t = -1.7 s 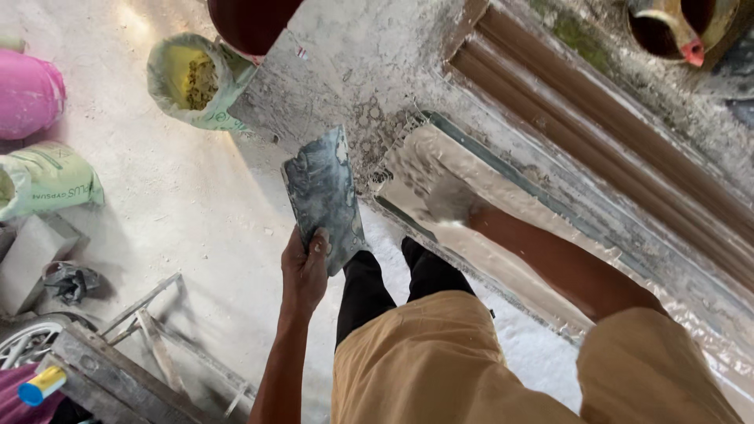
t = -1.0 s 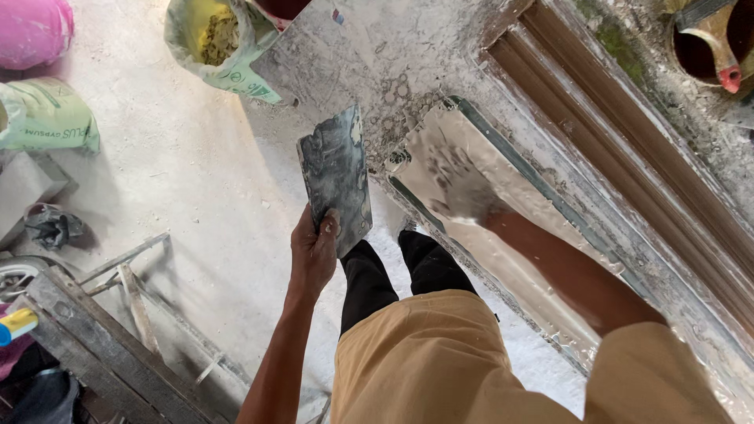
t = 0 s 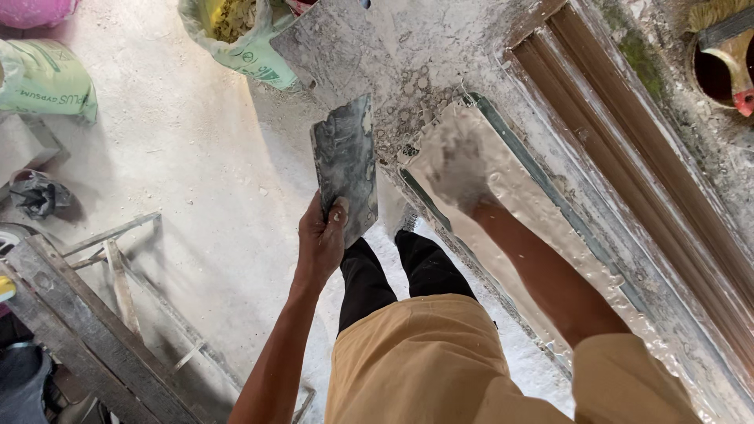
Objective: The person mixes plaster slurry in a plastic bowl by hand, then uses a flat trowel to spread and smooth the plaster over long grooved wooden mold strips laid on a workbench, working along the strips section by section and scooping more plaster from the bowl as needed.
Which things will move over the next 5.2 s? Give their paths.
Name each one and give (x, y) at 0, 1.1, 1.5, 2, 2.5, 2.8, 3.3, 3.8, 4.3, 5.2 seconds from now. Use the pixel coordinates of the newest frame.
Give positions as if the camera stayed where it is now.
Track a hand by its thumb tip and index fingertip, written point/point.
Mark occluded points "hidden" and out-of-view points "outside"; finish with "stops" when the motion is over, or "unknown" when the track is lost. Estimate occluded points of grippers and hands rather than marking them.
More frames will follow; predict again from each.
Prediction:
flat rectangular metal trowel plate: (345, 168) (420, 153) (476, 143) (475, 142) (506, 180) (544, 212) (615, 289) (677, 370) outside outside
left hand: (339, 201)/(346, 192) (395, 200)/(401, 173) (484, 178)/(481, 138) (489, 176)/(475, 131) (512, 213)/(497, 174) (552, 247)/(535, 209) (630, 326)/(604, 282) (696, 412)/(669, 366) outside outside
right hand: (421, 161)/(435, 129) (502, 102)/(506, 105) (505, 122)/(484, 118) (495, 135)/(466, 129) (519, 159)/(489, 151) (559, 190)/(526, 180) (637, 270)/(600, 254) (696, 351)/(655, 333) outside/(719, 408) outside

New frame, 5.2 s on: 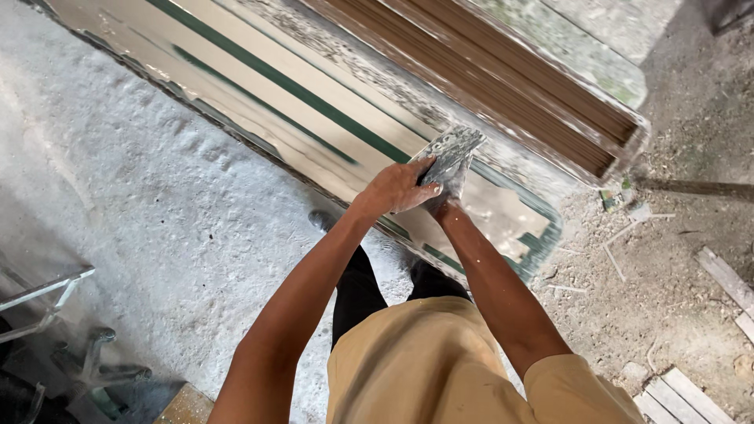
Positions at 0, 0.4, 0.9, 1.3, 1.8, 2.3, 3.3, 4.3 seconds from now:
flat rectangular metal trowel plate: (445, 160) (497, 210) (507, 175) (443, 196) (294, 221) (210, 247) (9, 227) outside
left hand: (441, 188)/(429, 154) (487, 238)/(487, 202) (482, 204)/(487, 180) (417, 221)/(409, 225) (275, 262)/(283, 263) (200, 285)/(206, 276) outside/(13, 251) outside
right hand: (449, 147)/(415, 147) (505, 196)/(472, 191) (476, 235)/(506, 195) (467, 254)/(493, 211) (463, 269)/(495, 224) (386, 213)/(425, 163) (295, 96)/(305, 96) outside

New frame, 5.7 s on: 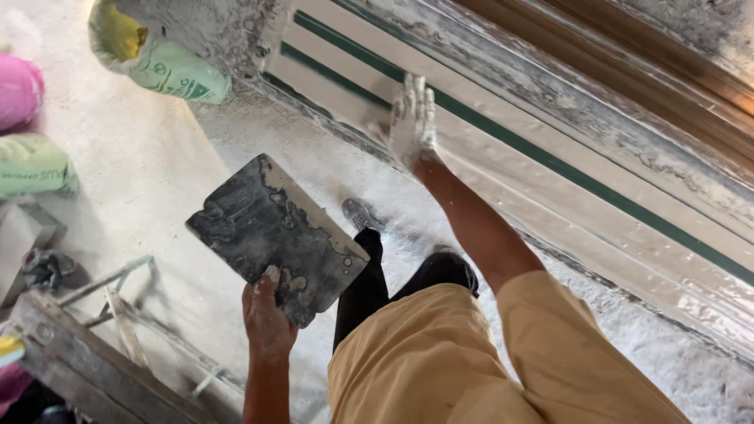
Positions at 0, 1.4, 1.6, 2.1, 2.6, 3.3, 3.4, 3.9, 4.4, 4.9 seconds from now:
flat rectangular metal trowel plate: (278, 238) (234, 98) (241, 85) (155, 8) (144, 118) (182, 151) (183, 151) (213, 134) (334, 56) (335, 55)
left hand: (263, 277)/(268, 262) (227, 127)/(241, 129) (223, 109)/(233, 109) (142, 26)/(150, 26) (146, 145)/(158, 142) (181, 179)/(191, 173) (182, 178)/(192, 173) (220, 163)/(226, 156) (341, 87)/(322, 53) (343, 81)/(330, 56)
right hand: (380, 123)/(409, 85) (284, 24)/outside (270, 8)/outside (291, 26)/(290, 39) (335, 21)/(337, 27) (326, 55)/(341, 37) (325, 54)/(340, 36) (344, 58)/(361, 34) (324, 88)/(332, 54) (361, 44)/(325, 44)

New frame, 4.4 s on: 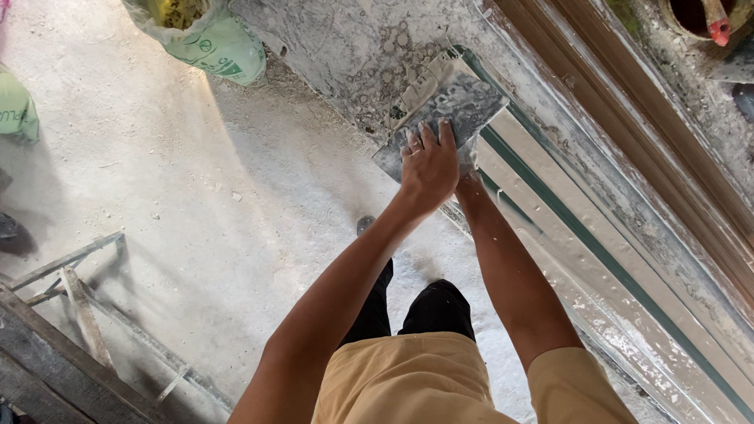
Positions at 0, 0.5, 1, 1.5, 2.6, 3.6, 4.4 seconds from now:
flat rectangular metal trowel plate: (444, 122) (448, 125) (499, 182) (568, 251) (736, 411) outside outside
left hand: (451, 161)/(440, 121) (461, 161)/(446, 126) (515, 217)/(496, 179) (583, 290)/(560, 252) outside/(721, 397) outside outside
right hand: (417, 144)/(434, 112) (474, 119)/(434, 103) (514, 171)/(486, 158) (576, 239)/(556, 231) (752, 394)/(739, 392) outside outside

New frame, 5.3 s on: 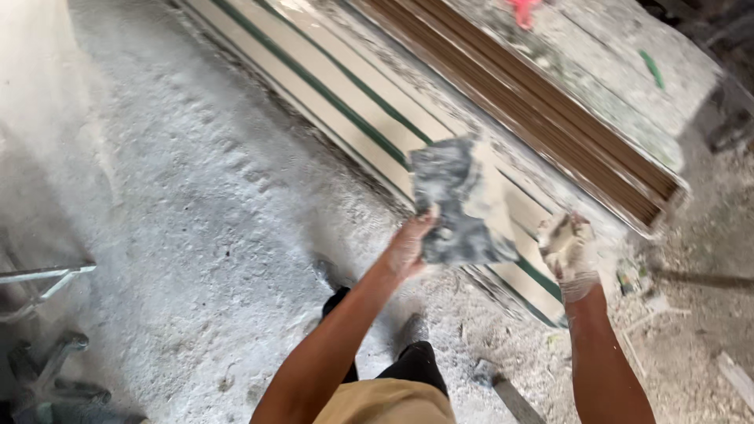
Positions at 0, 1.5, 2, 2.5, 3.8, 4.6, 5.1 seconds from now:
flat rectangular metal trowel plate: (461, 201) outside outside outside outside outside outside
left hand: (439, 211)/(447, 214) outside outside outside outside outside outside
right hand: (580, 212)/(567, 220) outside outside outside outside outside outside

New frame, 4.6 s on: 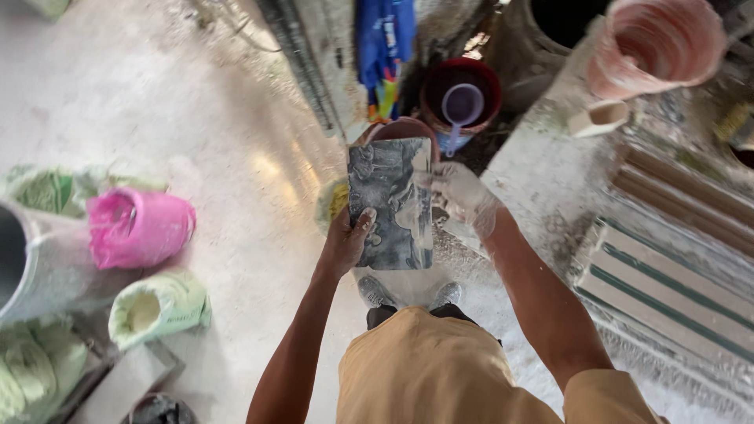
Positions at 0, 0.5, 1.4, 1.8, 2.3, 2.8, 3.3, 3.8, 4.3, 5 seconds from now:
flat rectangular metal trowel plate: (391, 204) (458, 217) (475, 227) (506, 237) (504, 217) (483, 222) (482, 230) (545, 253) (529, 220) (518, 195)
left hand: (369, 212)/(372, 206) (442, 220)/(440, 221) (463, 231)/(462, 227) (494, 240)/(494, 235) (489, 223)/(489, 213) (470, 228)/(469, 214) (469, 232)/(468, 227) (520, 263)/(514, 255) (503, 222)/(503, 213) (501, 197)/(501, 190)
right hand: (416, 183)/(411, 185) (487, 184)/(483, 185) outside outside outside outside outside (632, 324)/(585, 295) (603, 192)/(592, 166) (587, 227)/(540, 222)

